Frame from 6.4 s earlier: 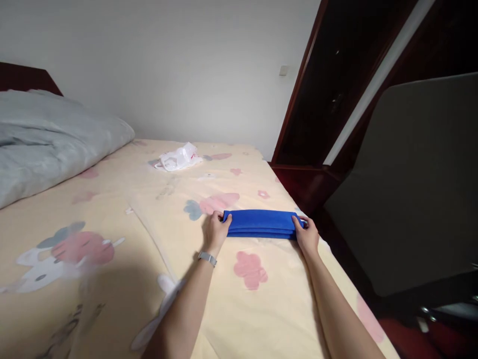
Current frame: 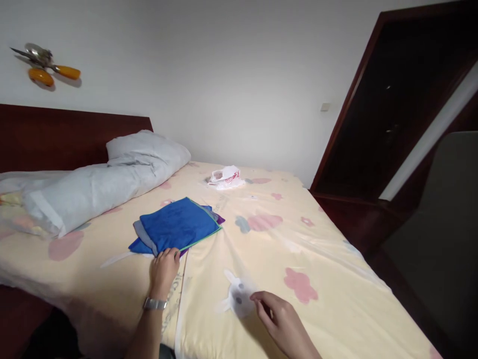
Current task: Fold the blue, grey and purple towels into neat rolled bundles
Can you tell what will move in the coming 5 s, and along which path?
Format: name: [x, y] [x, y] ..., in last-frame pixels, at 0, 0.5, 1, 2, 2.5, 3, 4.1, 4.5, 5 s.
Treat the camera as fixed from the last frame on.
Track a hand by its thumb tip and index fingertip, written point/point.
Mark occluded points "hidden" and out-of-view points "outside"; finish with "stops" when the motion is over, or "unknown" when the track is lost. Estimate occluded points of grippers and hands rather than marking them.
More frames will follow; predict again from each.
blue towel with green trim: [179, 225] [212, 286] [219, 301] [215, 304] [230, 304] [243, 333] hidden hidden hidden
left hand: [176, 251]/[178, 252] [261, 319]/[260, 317] [258, 306]/[255, 313] [262, 324]/[257, 331] [248, 302]/[234, 314] [234, 301]/[234, 290] unknown
right hand: [260, 304]/[253, 305] [251, 322]/[255, 321] [253, 327]/[248, 310] [259, 326]/[253, 319] [284, 300]/[281, 298] [278, 344]/[280, 320] unknown

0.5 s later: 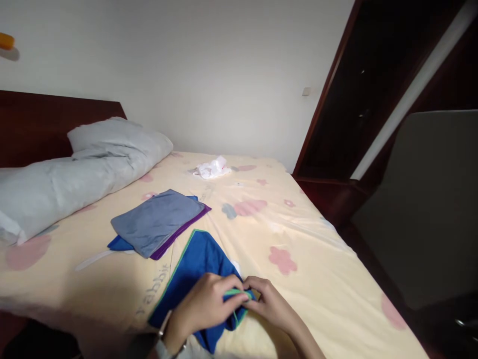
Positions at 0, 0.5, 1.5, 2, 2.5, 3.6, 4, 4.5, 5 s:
blue towel with green trim: [198, 274] [204, 288] [202, 290] [216, 289] [227, 314] hidden hidden hidden [276, 294]
left hand: [245, 297]/[245, 296] [243, 287]/[240, 293] [247, 302]/[242, 309] [233, 285]/[220, 297] [218, 286]/[217, 276] unknown
right hand: [238, 302]/[241, 299] [239, 306]/[233, 292] [245, 303]/[239, 298] [267, 277]/[265, 276] [261, 318]/[263, 296] unknown

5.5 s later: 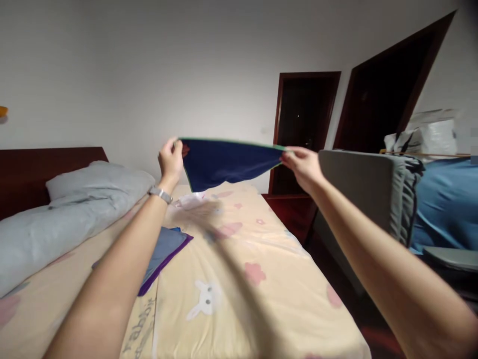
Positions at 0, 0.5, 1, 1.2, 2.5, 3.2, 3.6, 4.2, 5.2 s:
blue towel with green trim: [228, 163] [228, 242] [227, 273] [228, 265] [231, 266] [230, 264] [230, 264] [230, 257] [231, 264]
left hand: [179, 142]/[182, 142] [193, 269]/[195, 272] [177, 317]/[179, 320] [181, 302]/[181, 304] [187, 301]/[183, 306] [185, 314]/[196, 299] [186, 308]/[192, 301] [192, 288]/[187, 298] [189, 293]/[186, 302]
right hand: [283, 152]/[282, 153] [266, 270]/[264, 273] [281, 320]/[278, 322] [278, 302]/[278, 306] [282, 299]/[288, 304] [281, 308]/[273, 299] [282, 309]/[276, 302] [277, 279]/[277, 281] [279, 290]/[284, 295]

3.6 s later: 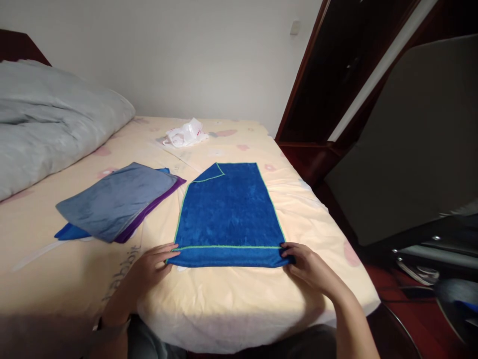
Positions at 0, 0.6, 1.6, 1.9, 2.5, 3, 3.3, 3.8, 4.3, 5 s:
blue towel with green trim: [228, 214] [228, 207] [229, 215] [229, 214] [228, 208] [229, 205] [228, 216] [227, 216] [228, 221] [227, 216]
left hand: [172, 261]/[180, 253] [179, 240]/[174, 249] [176, 245]/[172, 254] [178, 249]/[179, 244] [174, 246]/[176, 243] [178, 233]/[176, 240] [173, 240]/[165, 254] [179, 241]/[174, 235] [171, 254]/[173, 247] [171, 248]/[174, 243]
right hand: [289, 264]/[282, 257] [286, 233]/[282, 233] [286, 243]/[289, 247] [291, 242]/[289, 239] [285, 237]/[282, 238] [282, 230]/[281, 230] [285, 238]/[284, 242] [280, 236]/[284, 234] [286, 251]/[284, 245] [288, 236]/[284, 237]

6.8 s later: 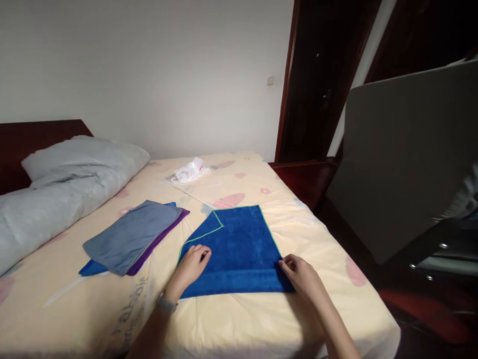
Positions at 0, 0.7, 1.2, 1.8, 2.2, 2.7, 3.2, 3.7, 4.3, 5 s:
blue towel with green trim: [235, 251] [231, 252] [226, 252] [228, 258] [226, 255] [227, 250] [227, 251] [228, 250] [228, 251] [226, 245]
left hand: [208, 253]/[211, 254] [183, 268]/[180, 271] [179, 273]/[173, 274] [172, 311]/[187, 294] [172, 295]/[179, 291] [180, 285]/[179, 284] [177, 273]/[168, 288] [180, 274]/[173, 283] [179, 276]/[172, 285] [178, 276]/[182, 268]
right hand: [281, 261]/[284, 268] [284, 259]/[286, 264] [280, 261]/[283, 255] [284, 296]/[280, 281] [285, 276]/[284, 276] [279, 273]/[282, 270] [281, 261]/[289, 274] [279, 264]/[286, 262] [279, 260]/[286, 259] [280, 258]/[279, 255]

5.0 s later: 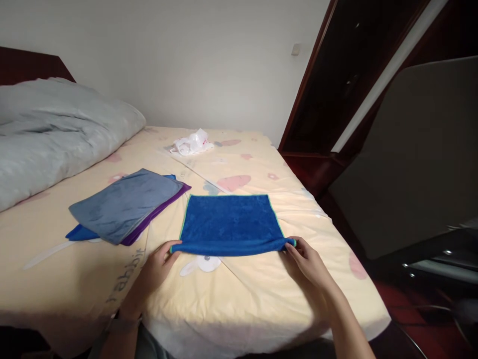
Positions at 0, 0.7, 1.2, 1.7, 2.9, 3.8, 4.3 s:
blue towel with green trim: [232, 225] [232, 237] [231, 236] [231, 241] [231, 225] [232, 241] [232, 232]
left hand: [178, 251]/[182, 244] [179, 247]/[169, 258] [180, 244]/[175, 244] [176, 257]/[174, 248] [182, 228]/[172, 244] [171, 255]/[175, 244] [181, 238]/[181, 236]
right hand: [288, 244]/[285, 241] [288, 243]/[289, 249] [282, 243]/[290, 249] [290, 254]/[288, 250] [283, 229]/[285, 230] [291, 262]/[285, 243] [282, 232]/[280, 231]

